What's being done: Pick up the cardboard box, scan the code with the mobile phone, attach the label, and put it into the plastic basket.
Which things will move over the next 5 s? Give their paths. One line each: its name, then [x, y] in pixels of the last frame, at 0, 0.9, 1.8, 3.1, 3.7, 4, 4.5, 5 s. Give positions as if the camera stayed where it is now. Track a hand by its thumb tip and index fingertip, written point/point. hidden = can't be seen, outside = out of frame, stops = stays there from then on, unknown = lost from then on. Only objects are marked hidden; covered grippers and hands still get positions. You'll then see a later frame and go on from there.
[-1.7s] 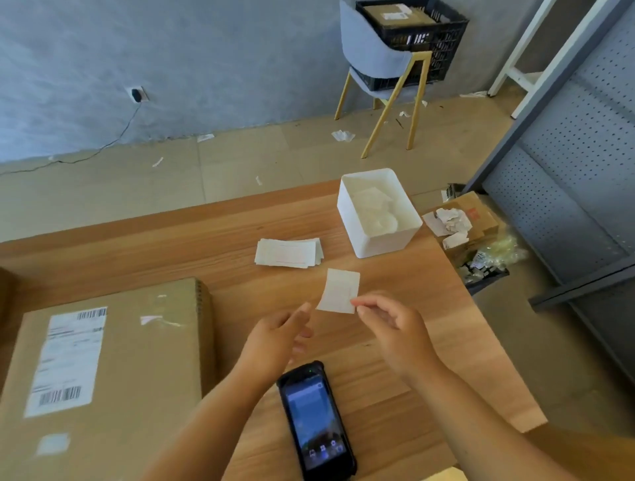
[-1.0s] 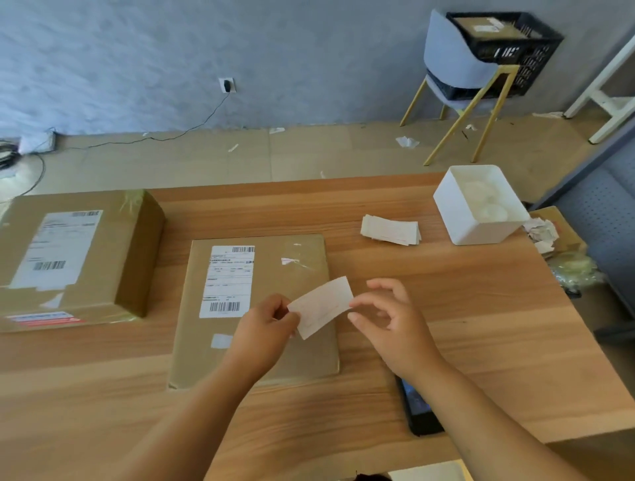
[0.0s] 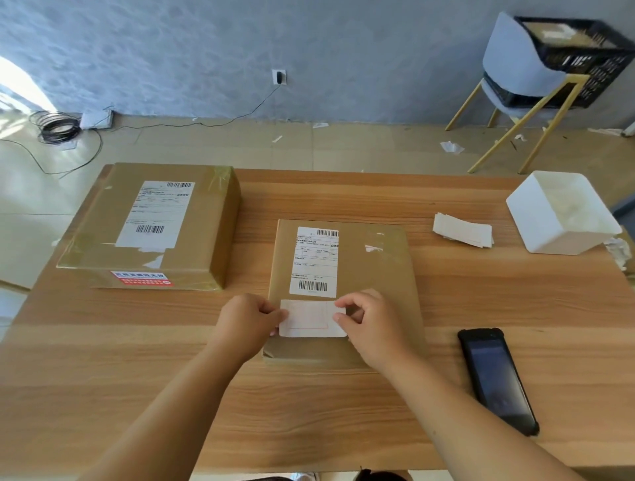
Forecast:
cardboard box with shipping label: [343, 286] [343, 286] [355, 297] outside outside outside outside outside
white adhesive label: [313, 318] [309, 318] [330, 331] outside outside outside outside outside
left hand: [282, 312]/[279, 324] [290, 327]/[292, 302] [299, 307]/[294, 302] outside outside outside outside outside
right hand: [335, 314]/[333, 308] [321, 323]/[315, 296] [410, 295]/[413, 307] outside outside outside outside outside

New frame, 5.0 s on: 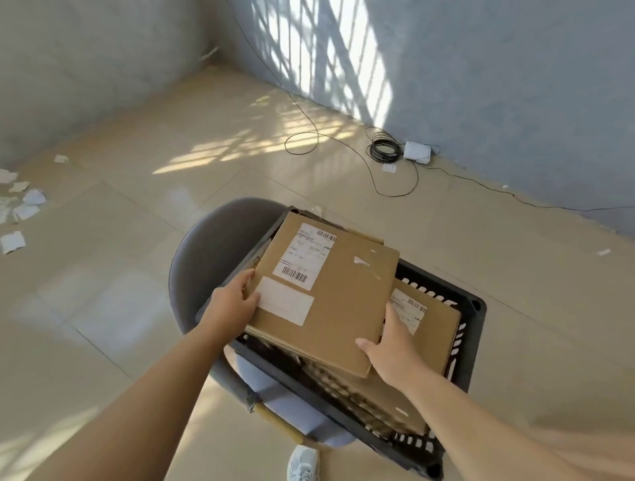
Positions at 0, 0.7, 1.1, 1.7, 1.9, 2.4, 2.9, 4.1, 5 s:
cardboard box with shipping label: [322, 291] [304, 286] [313, 313] hidden hidden hidden hidden hidden hidden
white adhesive label: [284, 300] [263, 289] [271, 319] hidden hidden hidden hidden hidden hidden
left hand: [259, 290]/[257, 269] [260, 292]/[251, 284] [382, 393]/[367, 365] outside outside outside outside outside outside
right hand: [357, 338]/[377, 302] [372, 327]/[381, 301] [535, 464]/[532, 415] outside outside outside outside unknown

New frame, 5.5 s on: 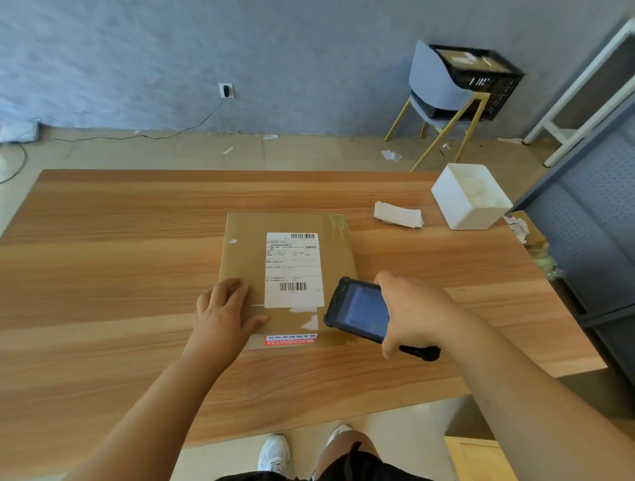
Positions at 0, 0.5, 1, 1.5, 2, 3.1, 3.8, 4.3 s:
black mobile phone: [377, 317] [393, 314] [411, 340] stops
white adhesive label: hidden hidden hidden hidden [400, 213] [412, 205] [435, 219] [450, 216]
white label with backing: hidden hidden hidden hidden hidden hidden [401, 225] [407, 207]
left hand: [263, 314]/[244, 284] [266, 312]/[252, 284] [287, 318]/[288, 302] [329, 275]/[327, 257] [352, 243]/[341, 234] [357, 223]/[349, 213] [379, 212]/[383, 216] [392, 198]/[389, 197]
right hand: [384, 356]/[380, 298] [384, 350]/[400, 303] [391, 355]/[427, 334] [411, 285]/[425, 284] [416, 217]/[424, 224] [421, 219]/[418, 217] [451, 227]/[450, 228] [460, 228]/[461, 231]

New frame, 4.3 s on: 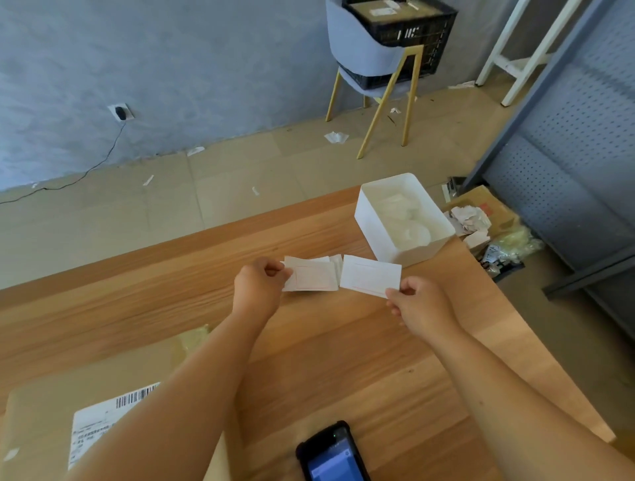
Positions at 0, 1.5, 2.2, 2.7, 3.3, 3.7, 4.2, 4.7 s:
white adhesive label: [370, 276] [114, 467] outside outside outside [209, 429] [332, 371] [467, 267]
translucent label backing paper: hidden hidden hidden hidden outside outside [151, 402] [372, 223]
left hand: [287, 267]/[282, 267] outside outside outside outside outside [135, 391]/[121, 399] [362, 228]/[367, 232]
right hand: [387, 290]/[388, 299] [146, 463]/[151, 443] outside/[112, 479] outside outside [254, 419]/[244, 419] [358, 347]/[347, 355] [486, 265]/[480, 259]

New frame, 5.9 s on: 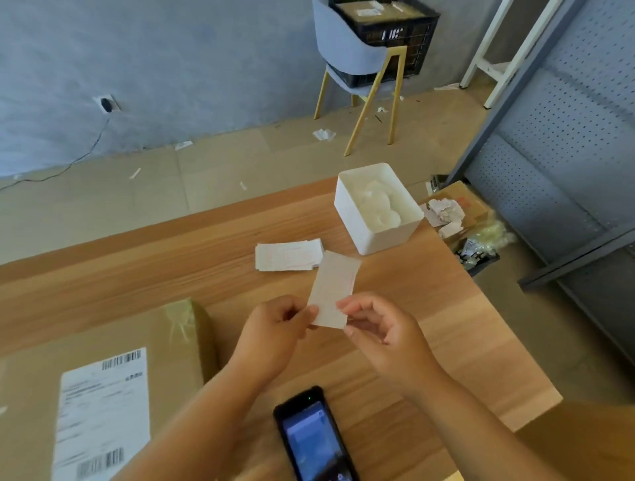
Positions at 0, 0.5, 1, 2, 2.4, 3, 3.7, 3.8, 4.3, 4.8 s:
cardboard box with red sticker: [104, 397] [104, 397] [104, 397] [104, 397] [104, 397] [104, 397] [101, 444] [91, 460] outside hidden
white adhesive label: [333, 289] [135, 443] outside [19, 373] [26, 371] [40, 366] outside outside outside hidden
left hand: [314, 303]/[320, 319] [134, 436]/[133, 449] outside outside outside outside/[4, 354] outside outside outside unknown
right hand: [343, 328]/[339, 310] [193, 389]/[175, 394] [85, 470]/[59, 480] [64, 354]/[61, 354] [71, 352]/[67, 355] [85, 353]/[88, 332] [184, 406]/[207, 413] [180, 415]/[201, 433] outside unknown

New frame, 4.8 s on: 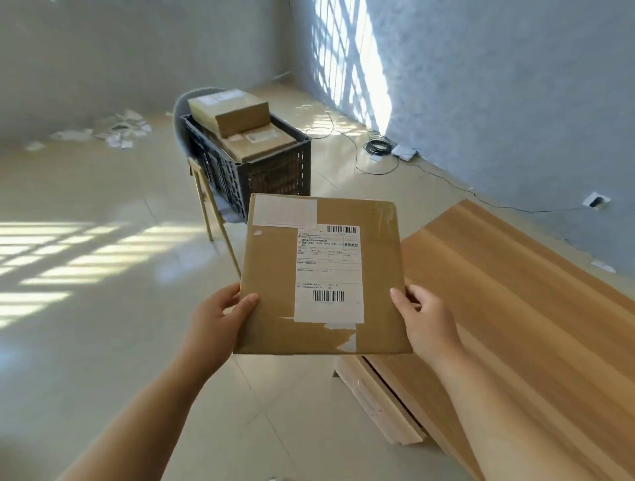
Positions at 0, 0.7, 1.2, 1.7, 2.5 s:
cardboard box with red sticker: [323, 275] [243, 152] [260, 123] [258, 120] [251, 118]
white adhesive label: [285, 211] [222, 112] [249, 93] [263, 93] [256, 93]
left hand: [252, 292]/[258, 282] [194, 156]/[193, 152] [225, 121]/[227, 117] [231, 112]/[234, 108] [228, 112]/[231, 113]
right hand: [395, 288]/[386, 289] [291, 169]/[285, 175] [292, 134]/[291, 141] [268, 138]/[274, 142] [264, 122]/[279, 131]

